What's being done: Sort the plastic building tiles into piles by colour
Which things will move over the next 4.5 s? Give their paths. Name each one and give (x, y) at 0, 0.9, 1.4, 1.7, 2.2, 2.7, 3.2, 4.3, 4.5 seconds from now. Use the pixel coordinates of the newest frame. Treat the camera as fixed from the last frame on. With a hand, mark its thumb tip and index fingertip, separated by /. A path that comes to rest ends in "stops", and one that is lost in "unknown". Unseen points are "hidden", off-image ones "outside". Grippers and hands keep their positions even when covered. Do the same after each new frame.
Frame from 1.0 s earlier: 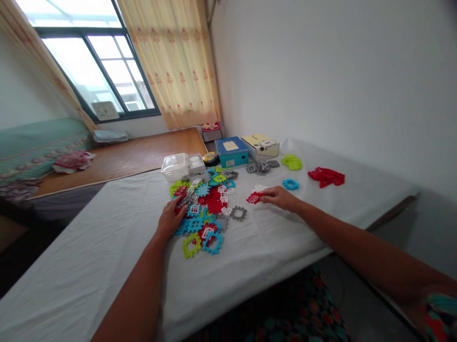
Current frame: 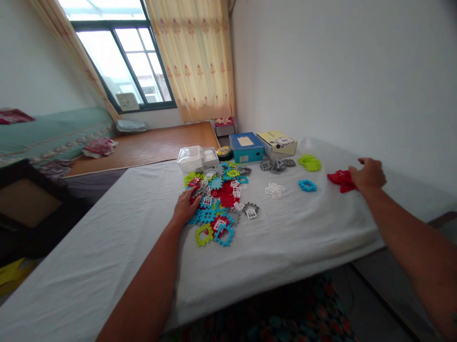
red plastic tile: hidden hidden hidden hidden (223, 190) (255, 175) (354, 170) hidden hidden
red plastic frame tile: hidden hidden hidden hidden hidden (249, 182) (247, 198) (298, 173) (356, 170)
right hand: (349, 164)/(350, 157) (266, 183)/(267, 180) unknown

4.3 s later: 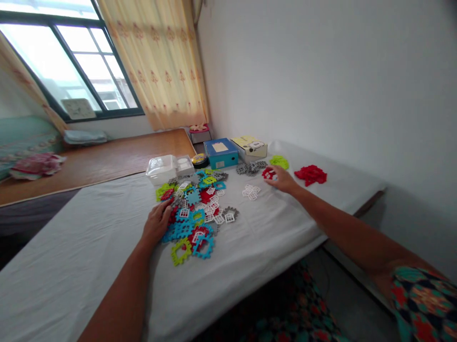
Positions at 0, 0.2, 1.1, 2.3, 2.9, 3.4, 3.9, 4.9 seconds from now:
red plastic frame tile: (269, 174) (314, 166) hidden hidden hidden hidden hidden hidden
red plastic tile: hidden hidden hidden (207, 198) (207, 198) (207, 198) (206, 199) (322, 170)
right hand: (267, 180)/(266, 168) (307, 170)/(310, 161) (224, 202)/(218, 198) (223, 189)/(223, 192) unknown

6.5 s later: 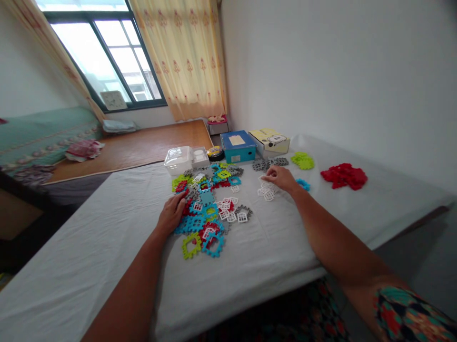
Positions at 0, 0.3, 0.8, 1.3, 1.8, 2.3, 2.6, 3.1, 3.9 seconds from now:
white window tile: hidden hidden hidden (242, 194) (245, 190) (258, 181) hidden hidden hidden
white window tile: hidden hidden hidden (236, 189) (236, 189) (236, 189) (238, 189) (252, 183) hidden
right hand: (261, 178)/(267, 178) (269, 173)/(274, 176) (241, 193)/(235, 190) (247, 189)/(245, 189) (245, 188)/(248, 190) (252, 180)/(250, 179) (240, 197)/(241, 194) (253, 184)/(250, 183) (229, 210)/(227, 207)

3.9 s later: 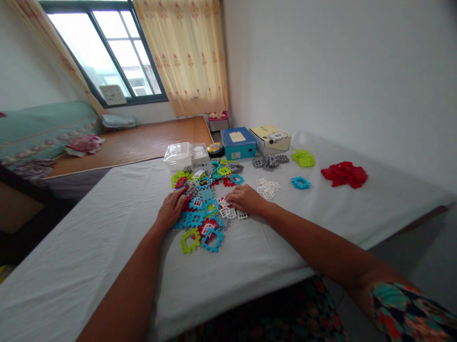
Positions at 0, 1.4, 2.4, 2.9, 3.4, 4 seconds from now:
white window tile: (226, 201) (266, 175) hidden hidden hidden hidden
white window tile: hidden hidden (232, 198) (258, 181) hidden hidden
right hand: (228, 207)/(226, 203) (265, 172)/(264, 170) (234, 204)/(226, 198) (256, 177)/(256, 177) (228, 224)/(220, 212) (228, 205)/(228, 203)

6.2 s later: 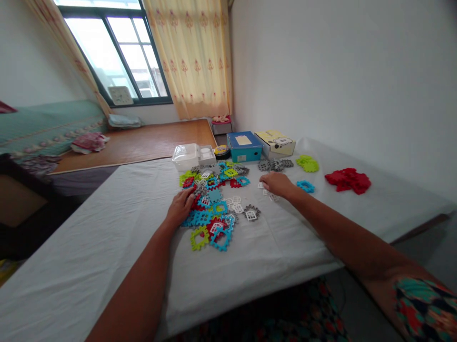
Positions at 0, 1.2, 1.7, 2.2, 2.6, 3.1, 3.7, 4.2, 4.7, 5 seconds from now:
white window tile: (251, 215) hidden (244, 206) (257, 189) hidden hidden hidden hidden hidden hidden
white window tile: hidden hidden hidden (235, 208) (233, 209) (241, 207) (258, 188) hidden hidden hidden
right hand: (262, 185)/(259, 184) (237, 215)/(230, 202) (239, 210)/(237, 207) (252, 189)/(249, 185) (234, 216)/(228, 211) (238, 213)/(236, 210) (252, 190)/(252, 188) (239, 218)/(233, 211) (238, 210)/(235, 209) (237, 208)/(234, 207)

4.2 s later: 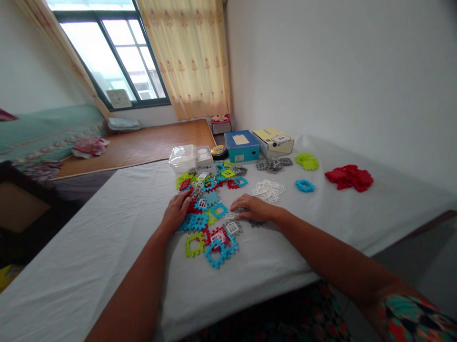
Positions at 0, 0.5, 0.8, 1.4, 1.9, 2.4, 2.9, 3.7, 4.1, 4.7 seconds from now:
white window tile: hidden hidden hidden (242, 214) (241, 213) (240, 213) (240, 213) (253, 194) hidden hidden
right hand: (236, 221)/(230, 214) (235, 212)/(232, 211) (235, 210)/(231, 209) (245, 201)/(241, 195) (241, 217)/(235, 213) (241, 220)/(236, 212) (243, 218)/(238, 211) (250, 195)/(249, 197) (240, 220)/(234, 211) (239, 237)/(228, 223)

